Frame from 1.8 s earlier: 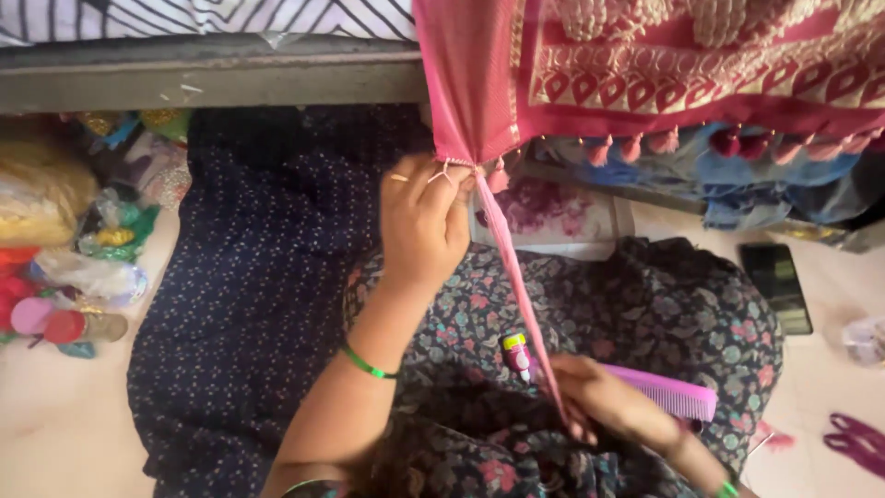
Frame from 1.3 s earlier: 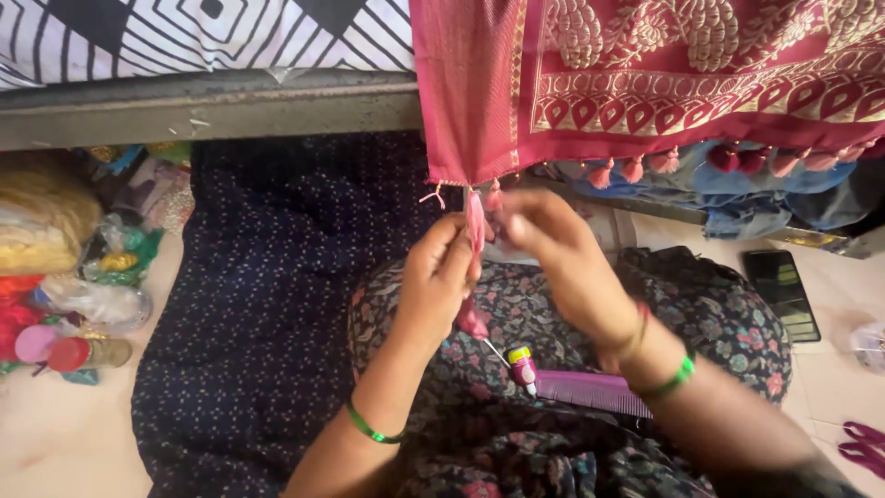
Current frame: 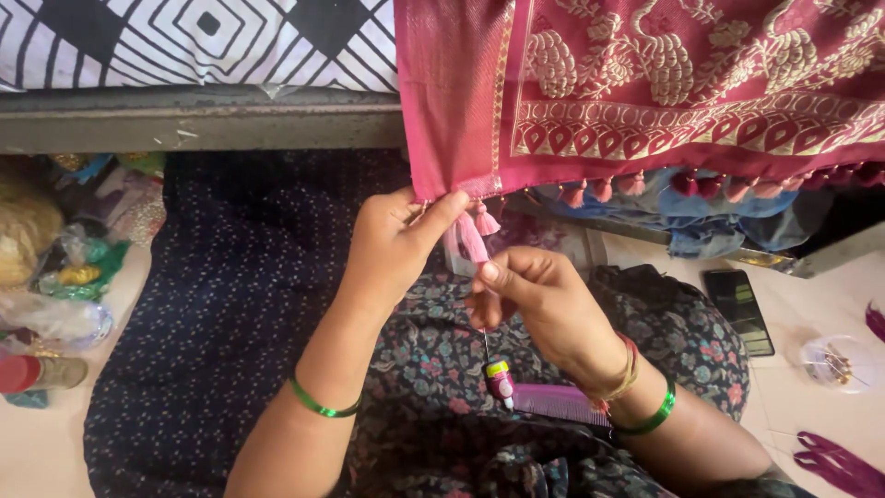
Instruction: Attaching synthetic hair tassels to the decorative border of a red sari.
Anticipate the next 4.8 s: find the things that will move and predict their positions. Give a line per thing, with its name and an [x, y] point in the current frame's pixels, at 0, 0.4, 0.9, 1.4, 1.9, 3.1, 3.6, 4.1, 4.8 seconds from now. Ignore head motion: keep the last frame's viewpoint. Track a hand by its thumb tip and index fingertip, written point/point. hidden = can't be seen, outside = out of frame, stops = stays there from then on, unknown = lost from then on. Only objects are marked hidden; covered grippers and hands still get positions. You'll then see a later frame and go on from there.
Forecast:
pink thread bundle: [472, 242] [473, 257] [469, 287] [484, 316] [451, 269] [464, 254] [459, 249] [470, 280] [461, 262]
pink plastic comb: [567, 403] [567, 403] [567, 403] [567, 403] [573, 411] [579, 249] [561, 256] [577, 234] [561, 324]
left hand: [457, 202]/[472, 205] [446, 231]/[456, 216] [462, 226]/[477, 234] [457, 218]/[470, 223] [450, 214]/[465, 213] [459, 214]/[479, 227] stops
right hand: [492, 265]/[481, 288] [479, 281]/[468, 303] [493, 256]/[474, 241] [472, 230]/[459, 225] [562, 402]/[560, 377] [539, 254]/[511, 254] [534, 260]/[510, 248] [532, 245]/[514, 233] [536, 331]/[524, 330]

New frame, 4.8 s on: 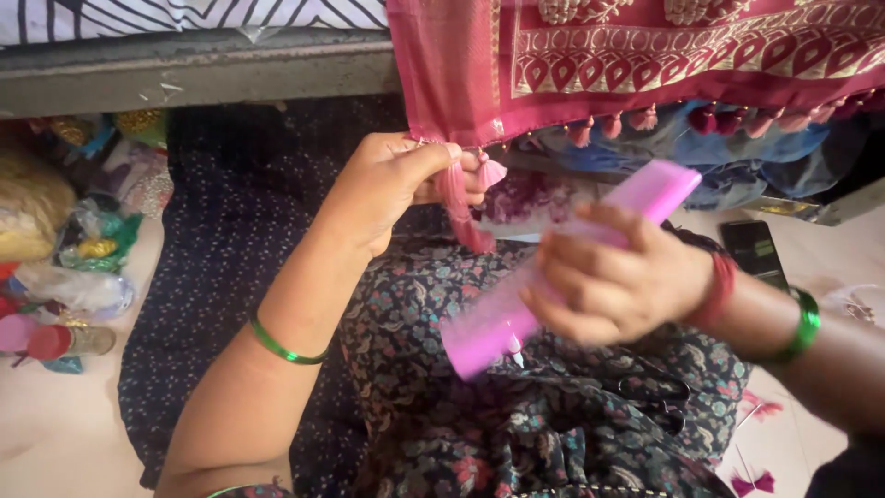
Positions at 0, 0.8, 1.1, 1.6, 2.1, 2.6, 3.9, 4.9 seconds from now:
pink thread bundle: [459, 208] [491, 218] [473, 217] [462, 234] [457, 194] [472, 215] [479, 220] [458, 194]
pink plastic comb: [570, 267] [649, 250] [626, 220] [588, 168] [580, 194] [468, 366] stops
left hand: [451, 150]/[477, 161] [476, 166]/[498, 160] [467, 162]/[486, 169] [463, 159]/[478, 174] [453, 155]/[470, 171] [464, 183]/[454, 183] [459, 159]/[454, 152] [444, 151]/[454, 149]
right hand: [543, 277]/[529, 277] [684, 253]/[665, 228] [612, 213]/[625, 202] [543, 201]/[492, 170] [533, 223]/[489, 212] [491, 278]/[487, 245] [471, 167]/[458, 183] outside

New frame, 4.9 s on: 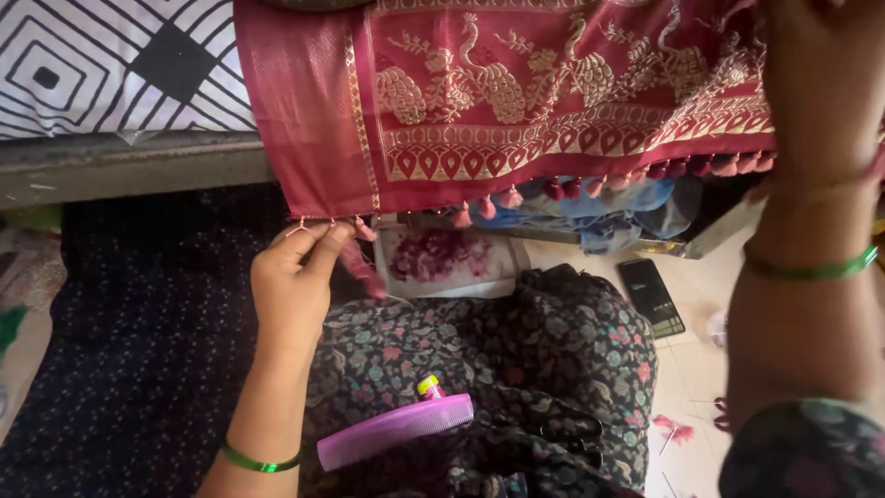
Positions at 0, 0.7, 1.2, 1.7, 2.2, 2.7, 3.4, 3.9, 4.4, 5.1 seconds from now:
pink thread bundle: [359, 267] [356, 269] [359, 292] [363, 286] [349, 272] [366, 282] [352, 270] [370, 272] [362, 275] [351, 279]
left hand: [341, 230]/[351, 227] [339, 232]/[351, 231] [352, 237]/[373, 237] [343, 237]/[363, 238] [332, 237]/[352, 234] [350, 245]/[373, 236] [342, 244]/[361, 246] [355, 246]/[374, 244] [332, 247]/[355, 248] [333, 243]/[353, 244]
right hand: [782, 19]/[773, 27] [762, 16]/[748, 17] [370, 283]/[359, 281] [459, 374]/[440, 369] [499, 290]/[489, 282] [371, 311]/[338, 258] [506, 211]/[507, 214] [383, 327]/[356, 330] [500, 235]/[496, 228] [586, 184]/[590, 179]

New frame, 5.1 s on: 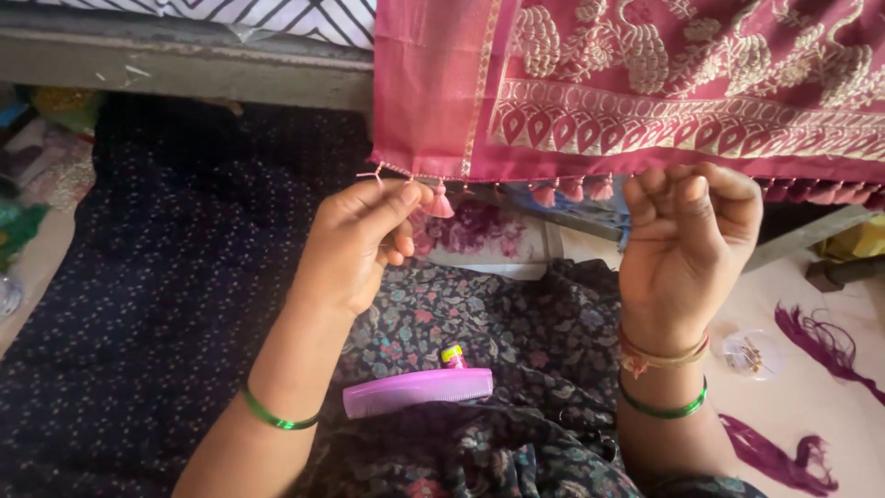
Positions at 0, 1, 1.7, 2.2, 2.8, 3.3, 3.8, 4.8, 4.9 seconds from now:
pink thread bundle: [419, 235] [429, 233] [417, 262] [398, 263] hidden hidden hidden [376, 262] [376, 261]
thin gold thread: hidden [413, 244] hidden hidden hidden hidden hidden [425, 223] [424, 222]
left hand: [409, 194]/[428, 199] [425, 199]/[445, 203] [414, 197]/[433, 203] [428, 214]/[441, 219] [410, 200]/[419, 192] [407, 198]/[397, 189] [408, 204]/[416, 196] [397, 203]/[406, 194] [397, 202]/[404, 193]
right hand: [697, 186]/[701, 181] [468, 296]/[456, 234] [444, 267]/[447, 250] [453, 210]/[438, 204] [394, 173]/[380, 171] [409, 174]/[393, 154] [424, 212]/[412, 180] [486, 318]/[470, 298] [483, 318]/[459, 297]

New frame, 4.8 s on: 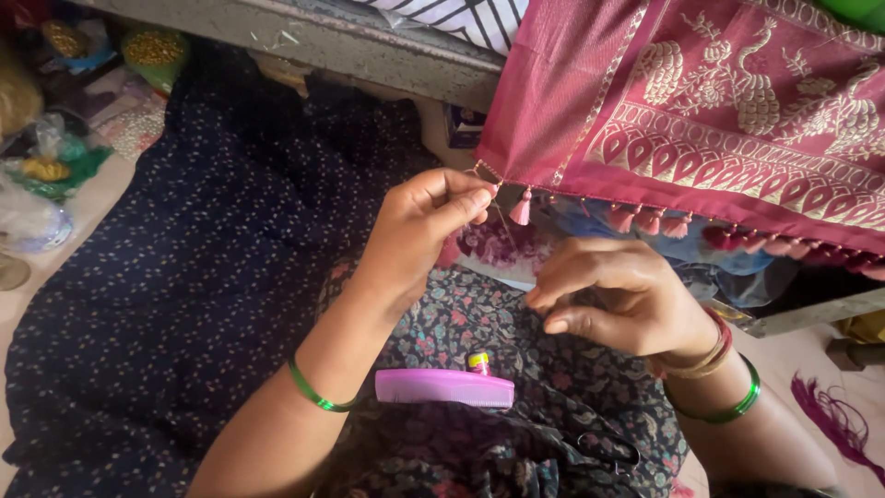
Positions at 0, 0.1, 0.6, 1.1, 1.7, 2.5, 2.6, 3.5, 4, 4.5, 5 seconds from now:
pink thread bundle: [448, 252] [449, 251] hidden hidden [472, 257] [490, 240] [486, 256] [487, 251] [479, 249] [477, 256] [469, 263]
thin gold thread: [503, 224] [503, 223] [506, 203] [512, 214] [511, 215] hidden hidden hidden hidden hidden hidden
left hand: [482, 199]/[490, 193] [483, 199]/[489, 192] [488, 192]/[484, 190] [500, 199]/[499, 197] [490, 209]/[495, 197] [491, 211]/[496, 208] [492, 215]/[498, 206] [490, 208]/[498, 200] [488, 203]/[492, 195] [489, 210]/[494, 202] [490, 209]/[491, 196]
right hand: [556, 324]/[547, 302] [557, 323]/[541, 298] [480, 152]/[422, 61] [500, 135]/[513, 115] [553, 236]/[530, 221] [526, 194]/[521, 172] [526, 209]/[521, 186] [529, 211]/[538, 184] [583, 221]/[585, 194] [536, 226]/[526, 209] [549, 248]/[537, 240]

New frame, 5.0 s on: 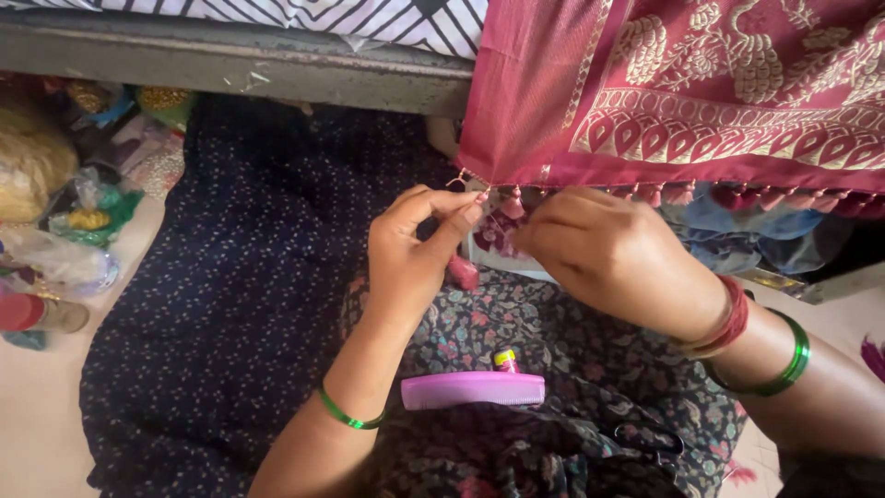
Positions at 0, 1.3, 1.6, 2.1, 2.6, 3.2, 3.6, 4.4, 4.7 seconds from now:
pink thread bundle: [462, 268] [468, 251] [480, 235] [478, 234] [476, 234] [480, 251] [482, 258] [488, 232] [493, 249]
left hand: [476, 212]/[475, 198] [488, 208]/[484, 197] [472, 198]/[463, 190] [468, 200]/[461, 193] [471, 185]/[465, 179] [494, 211]/[489, 210] [493, 214]/[495, 202] [471, 196]/[477, 195] [484, 217]/[484, 212]
right hand: [537, 245]/[522, 239] [508, 195]/[501, 191] [501, 192]/[499, 199] [499, 192]/[496, 195] [496, 197]/[498, 190] [504, 193]/[517, 189] [534, 216]/[516, 197] [501, 211]/[488, 193] [511, 220]/[510, 196]

